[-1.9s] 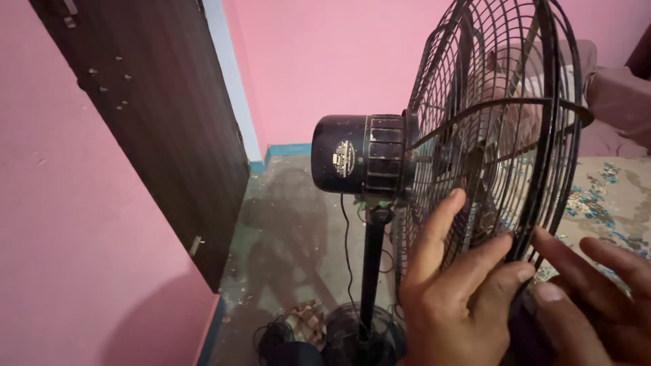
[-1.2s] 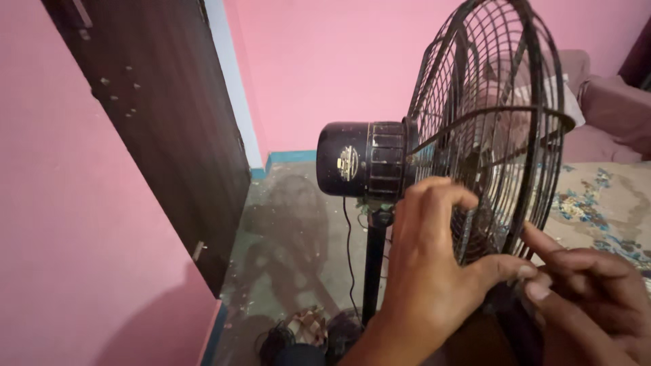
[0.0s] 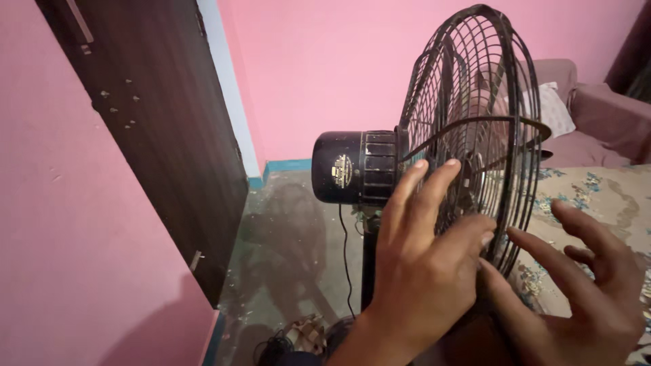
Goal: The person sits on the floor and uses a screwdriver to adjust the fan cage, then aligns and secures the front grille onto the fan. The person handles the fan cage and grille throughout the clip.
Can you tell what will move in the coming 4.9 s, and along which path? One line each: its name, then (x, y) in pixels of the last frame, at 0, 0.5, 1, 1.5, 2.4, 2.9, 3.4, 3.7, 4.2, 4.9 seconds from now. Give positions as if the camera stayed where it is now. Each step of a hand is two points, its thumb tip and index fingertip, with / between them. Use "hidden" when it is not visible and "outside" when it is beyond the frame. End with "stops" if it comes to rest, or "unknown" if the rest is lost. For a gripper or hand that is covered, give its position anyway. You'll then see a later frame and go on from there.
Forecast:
round wire front fan grille: (517, 158) (517, 166) (501, 208) (506, 238) hidden hidden (483, 262) (515, 181) (512, 152) (523, 151)
black pedestal fan: (395, 170) (392, 175) (381, 182) (383, 195) hidden hidden (358, 215) (383, 181) (382, 169) (396, 165)
left hand: (484, 234)/(482, 226) (478, 241)/(489, 231) (477, 224)/(490, 227) (472, 242)/(493, 228) unknown
right hand: (494, 272)/(522, 234) (488, 278)/(512, 242) (466, 275)/(486, 232) (479, 252)/(490, 231) unknown

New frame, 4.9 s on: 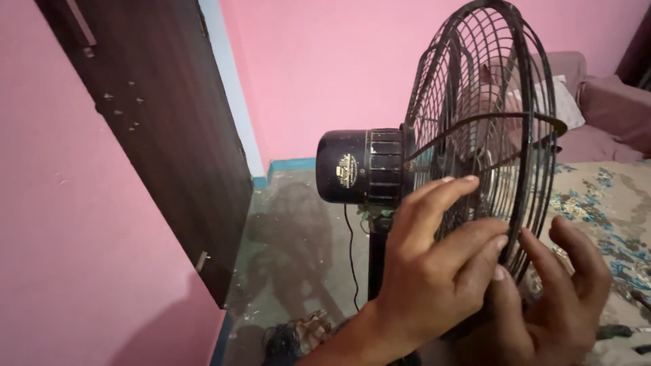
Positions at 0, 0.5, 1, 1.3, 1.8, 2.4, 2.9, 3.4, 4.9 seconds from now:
round wire front fan grille: (531, 153) (528, 156) (533, 154) (528, 152) (534, 160) (408, 172) (399, 180) (395, 182) (400, 157)
black pedestal fan: (400, 168) (412, 166) (416, 171) (408, 174) (438, 174) (379, 160) stops
left hand: (499, 242)/(496, 227) (499, 240)/(498, 216) (552, 275)/(511, 188) (544, 242)/(507, 176) (537, 245)/(506, 181) (339, 244)/(323, 174) (330, 226)/(304, 194) (283, 218)/(262, 195) (223, 175)/(196, 157)
right hand: (501, 276)/(525, 240) (495, 277)/(530, 236) (612, 234)/(558, 197) (562, 237)/(545, 193) (559, 245)/(564, 206) (413, 237)/(427, 199) (500, 84)/(486, 89) (500, 71)/(473, 84) (542, 126)/(561, 106)

